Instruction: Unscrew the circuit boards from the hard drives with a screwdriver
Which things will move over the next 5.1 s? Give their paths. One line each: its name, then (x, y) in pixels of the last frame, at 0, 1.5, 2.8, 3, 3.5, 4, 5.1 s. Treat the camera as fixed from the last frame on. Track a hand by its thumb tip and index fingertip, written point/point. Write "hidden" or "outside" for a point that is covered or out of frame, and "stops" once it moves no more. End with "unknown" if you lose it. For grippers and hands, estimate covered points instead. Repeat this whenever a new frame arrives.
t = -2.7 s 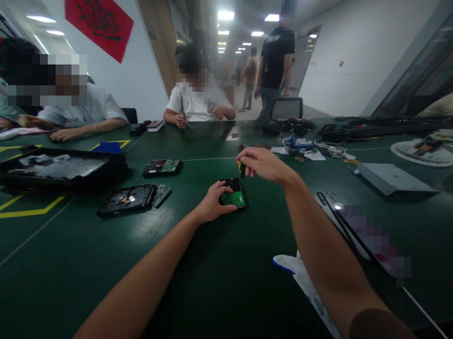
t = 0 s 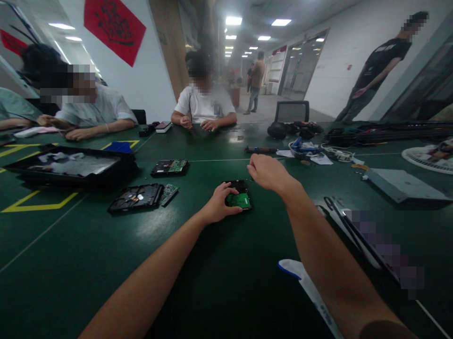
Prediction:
black hard drive with green circuit board: (238, 196) (238, 196) (219, 199) (220, 199) (226, 206) (228, 215) (236, 208)
yellow and black screwdriver: (252, 177) (264, 158) hidden hidden hidden hidden (250, 183)
left hand: (241, 210)/(238, 194) (240, 211)/(239, 193) (230, 212)/(222, 193) (231, 214)/(222, 193) (237, 224)/(224, 201) (224, 227)/(217, 197) (240, 219)/(235, 194)
right hand: (250, 165)/(251, 165) (258, 156)/(261, 149) (247, 178)/(247, 178) (250, 179)/(250, 177) (249, 178)/(248, 179) (247, 180)/(247, 180) (244, 189)/(245, 189)

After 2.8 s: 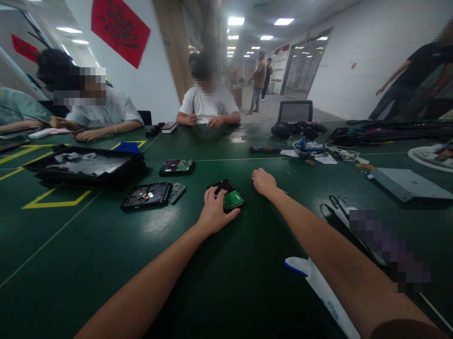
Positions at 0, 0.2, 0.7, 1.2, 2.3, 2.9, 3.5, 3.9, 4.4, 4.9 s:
black hard drive with green circuit board: (226, 197) (227, 197) (234, 204) (236, 212) (243, 205) stops
left hand: (237, 209)/(229, 191) (239, 211)/(229, 191) (245, 221)/(232, 199) (232, 224)/(225, 195) (248, 217)/(242, 192) (250, 217)/(242, 192) (250, 218)/(244, 197) stops
right hand: (253, 177)/(253, 178) (256, 178)/(255, 177) (255, 178)/(254, 178) (253, 179)/(253, 179) (251, 187)/(252, 188) (251, 188)/(252, 187) (250, 193)/(251, 192) (250, 193)/(251, 191) (252, 191)/(251, 191) (253, 191)/(252, 191)

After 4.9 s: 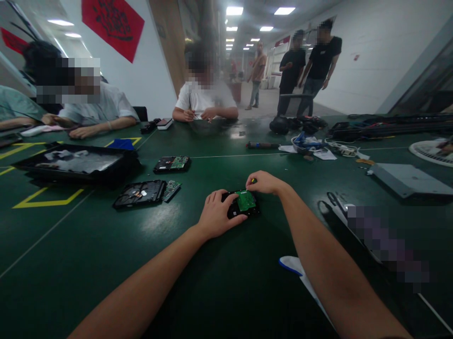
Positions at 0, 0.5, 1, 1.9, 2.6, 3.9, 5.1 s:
black hard drive with green circuit board: (241, 204) (241, 205) (241, 205) (240, 217) (252, 202) stops
yellow and black screwdriver: (253, 181) (254, 181) (254, 181) (265, 160) (266, 160) (284, 198) (270, 162)
left hand: (244, 216)/(239, 195) (244, 216)/(239, 195) (244, 216)/(239, 195) (230, 241)/(233, 207) (245, 199)/(237, 179) stops
right hand: (248, 188)/(247, 188) (248, 188)/(247, 188) (249, 187)/(248, 188) (262, 164)/(258, 156) (260, 163)/(263, 158) (259, 197)/(268, 202) (263, 154)/(268, 146)

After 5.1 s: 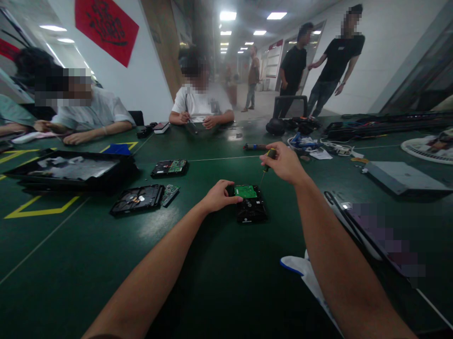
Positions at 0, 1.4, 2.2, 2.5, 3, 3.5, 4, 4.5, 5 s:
black hard drive with green circuit board: (249, 203) (249, 204) (251, 204) (250, 204) (250, 203) (242, 204) (243, 201) (240, 199) (233, 202)
yellow and black screwdriver: (268, 164) (245, 163) (243, 165) (242, 165) (272, 185) (273, 190) (272, 184) (246, 174) (216, 172)
left hand: (242, 199)/(236, 184) (241, 201)/(238, 186) (241, 200)/(238, 186) (241, 200)/(238, 185) (241, 200)/(235, 182) (237, 193)/(230, 176) (251, 219)/(236, 187) (248, 213)/(229, 184) (222, 178)/(224, 171)
right hand: (261, 156)/(265, 148) (239, 168)/(239, 156) (238, 171)/(236, 160) (238, 170)/(236, 159) (258, 178)/(254, 177) (257, 188)/(257, 192) (261, 176)/(256, 174) (241, 167)/(245, 160) (230, 167)/(234, 164)

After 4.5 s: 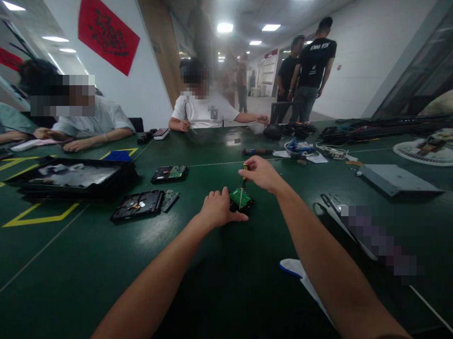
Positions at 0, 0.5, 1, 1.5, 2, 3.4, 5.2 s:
black hard drive with green circuit board: (239, 203) (232, 206) (231, 207) (241, 209) (241, 211) (240, 213) (253, 215)
yellow and black screwdriver: (244, 179) (216, 177) (214, 198) (227, 207) (227, 210) (225, 211) (216, 227)
left hand: (247, 217)/(229, 189) (221, 183)/(223, 177) (223, 206)/(222, 201) (234, 218)/(228, 205) (235, 220)/(227, 207) (229, 226)/(226, 208) (257, 234)/(240, 217)
right hand: (239, 172)/(243, 166) (228, 173)/(233, 169) (238, 191)/(239, 192) (242, 194)/(246, 193) (241, 196)/(246, 193) (240, 195)/(245, 193) (242, 203)/(243, 195)

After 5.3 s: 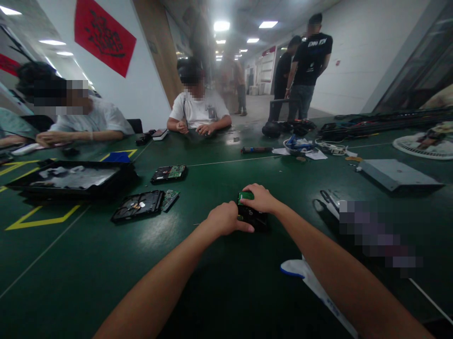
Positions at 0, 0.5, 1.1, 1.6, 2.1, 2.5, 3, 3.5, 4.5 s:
yellow and black screwdriver: (214, 223) (229, 163) (229, 168) (231, 170) (232, 170) (234, 172) (235, 173) stops
left hand: (252, 229)/(236, 212) (235, 162)/(229, 156) (231, 169)/(231, 155) (234, 172)/(235, 157) (235, 172)/(237, 158) (236, 173)/(240, 159) (238, 174)/(242, 162) stops

